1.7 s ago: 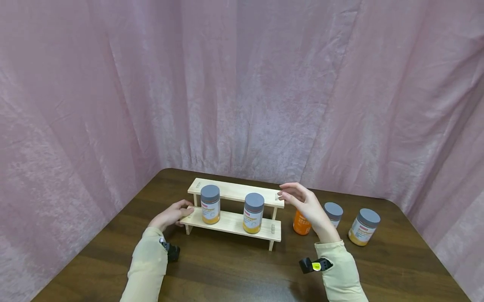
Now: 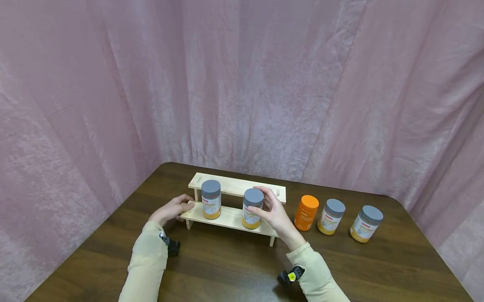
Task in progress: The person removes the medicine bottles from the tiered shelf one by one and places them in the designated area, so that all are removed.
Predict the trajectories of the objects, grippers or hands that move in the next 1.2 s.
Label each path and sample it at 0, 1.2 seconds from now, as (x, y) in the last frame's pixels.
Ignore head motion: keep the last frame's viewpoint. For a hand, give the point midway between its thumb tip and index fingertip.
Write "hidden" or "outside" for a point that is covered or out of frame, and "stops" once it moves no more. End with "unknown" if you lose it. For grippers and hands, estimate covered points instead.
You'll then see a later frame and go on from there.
gray-capped medicine bottle: (253, 209) (272, 205)
right hand: (249, 197) (268, 193)

